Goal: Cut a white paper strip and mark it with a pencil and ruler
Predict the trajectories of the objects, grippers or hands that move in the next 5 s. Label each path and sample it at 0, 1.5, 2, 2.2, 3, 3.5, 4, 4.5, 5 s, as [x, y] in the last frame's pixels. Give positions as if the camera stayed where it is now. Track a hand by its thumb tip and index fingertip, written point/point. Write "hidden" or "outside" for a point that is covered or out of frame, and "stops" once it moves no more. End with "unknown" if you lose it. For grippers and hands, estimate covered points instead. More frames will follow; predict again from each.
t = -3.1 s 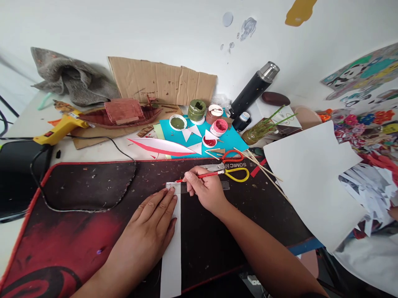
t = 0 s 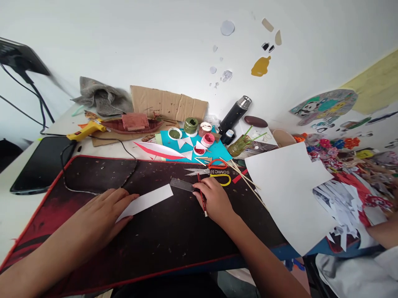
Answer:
white paper strip: [136, 207] [177, 212] [179, 212] [177, 216] [175, 201] [180, 201] [175, 201] stops
red pencil: [202, 195] [201, 201] [205, 199] [205, 200] [205, 198] [195, 204] [187, 210] [191, 207] [191, 205]
clear plastic ruler: [190, 186] [191, 193] [189, 191] [189, 191] [189, 189] [176, 196] [176, 202] [174, 202] [172, 199]
left hand: [129, 213]/[138, 198] [168, 209]/[183, 200] [176, 232]/[185, 219] [180, 233]/[186, 220] [189, 210]/[194, 200] [155, 217]/[171, 204] [153, 224]/[169, 211] [152, 224]/[166, 208] [152, 219]/[161, 198]
right hand: [195, 190]/[192, 187] [193, 192]/[190, 194] [196, 191]/[193, 193] [196, 192]/[193, 193] [196, 190]/[193, 191] [189, 193]/[185, 197] [179, 204]/[178, 205] [182, 201]/[179, 201] [181, 202]/[178, 199]

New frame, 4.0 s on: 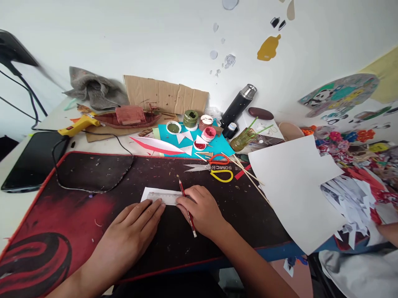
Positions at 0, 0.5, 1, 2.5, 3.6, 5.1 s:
red pencil: [187, 207] [191, 205] [191, 203] [191, 201] [190, 201] [195, 194]
clear plastic ruler: [175, 199] [173, 199] [170, 196] [171, 195] [171, 195] [174, 188]
left hand: [151, 222]/[167, 209] [150, 222]/[164, 206] [150, 217]/[159, 195] [150, 217]/[158, 192] [150, 216]/[159, 191] [158, 212]/[161, 189]
right hand: [178, 201]/[177, 202] [181, 198]/[178, 198] [180, 199]/[178, 196] [181, 198]/[178, 194] [177, 201]/[177, 195] [182, 194]/[182, 187]

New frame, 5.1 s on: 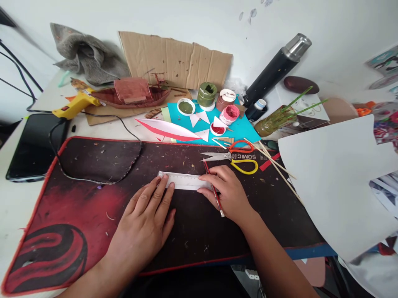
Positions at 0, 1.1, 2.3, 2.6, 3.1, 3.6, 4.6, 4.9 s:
red pencil: [214, 189] [215, 189] [216, 190] [217, 190] [227, 188] [217, 176] [210, 177] [210, 178]
right hand: [199, 187]/[198, 179] [200, 185]/[199, 180] [202, 183]/[200, 181] [204, 182]/[199, 181] [210, 177]/[203, 177] [203, 162]/[195, 181] [192, 166]/[189, 181] [191, 166]/[189, 181]

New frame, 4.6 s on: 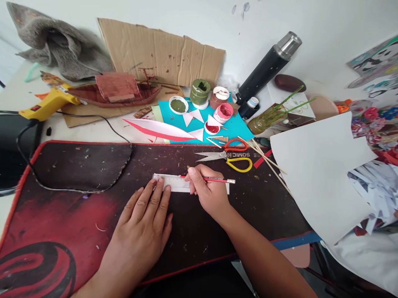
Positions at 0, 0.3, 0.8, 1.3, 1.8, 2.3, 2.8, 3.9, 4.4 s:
white paper strip: [188, 185] [188, 185] [188, 185] [188, 185] [188, 185] [188, 189] [189, 190] stops
red pencil: [207, 179] [207, 179] [206, 179] [209, 180] [220, 190] [216, 198] [215, 199] [218, 207] [223, 206]
clear plastic ruler: [185, 183] [185, 183] [185, 183] [186, 183] [188, 186] [187, 189] [187, 189] [187, 193] [191, 197]
left hand: [171, 213]/[172, 185] [173, 213]/[174, 184] [172, 213]/[173, 184] [169, 213]/[173, 186] [167, 212]/[173, 186] [162, 200]/[162, 180] [163, 195]/[161, 181] [162, 193]/[159, 181] [168, 194]/[166, 177]
right hand: [188, 168]/[186, 183] [188, 168]/[185, 183] [188, 168]/[186, 184] [190, 168]/[186, 184] [202, 180]/[195, 187] [205, 194]/[199, 188] [206, 194]/[200, 189] [209, 199]/[205, 197] [216, 199]/[210, 198]

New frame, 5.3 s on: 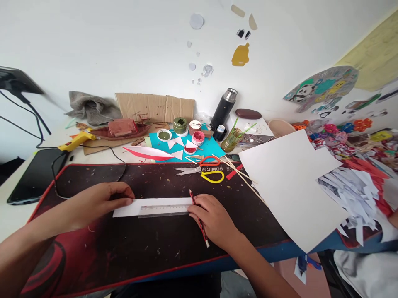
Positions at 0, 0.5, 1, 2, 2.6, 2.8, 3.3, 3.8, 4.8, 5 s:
white paper strip: [149, 207] [130, 180] [150, 192] [151, 199] [151, 199] [151, 199] [149, 191] [145, 199] [138, 198] [138, 198]
red pencil: [199, 218] [211, 209] [208, 208] [214, 209] [213, 208] [214, 207] [213, 200] [208, 198] [205, 205] [205, 204]
clear plastic ruler: [167, 210] [183, 196] [184, 197] [191, 197] [188, 196] [184, 191] [178, 190] [177, 200] stops
left hand: [134, 197]/[129, 204] [130, 196]/[118, 191] [154, 216]/[159, 204] [163, 187]/[167, 184] [162, 189]/[161, 187] [163, 185]/[162, 177] [144, 201]/[147, 186] [133, 204]/[143, 192] [144, 219]/[160, 199] [143, 219]/[161, 198]
right hand: [191, 211]/[186, 210] [203, 203]/[199, 200] [201, 203]/[197, 200] [206, 202]/[202, 200] [206, 200]/[202, 198] [207, 198]/[201, 198] [204, 193]/[200, 196] [201, 191]/[196, 192] [199, 199]/[193, 196] [198, 199]/[193, 195]

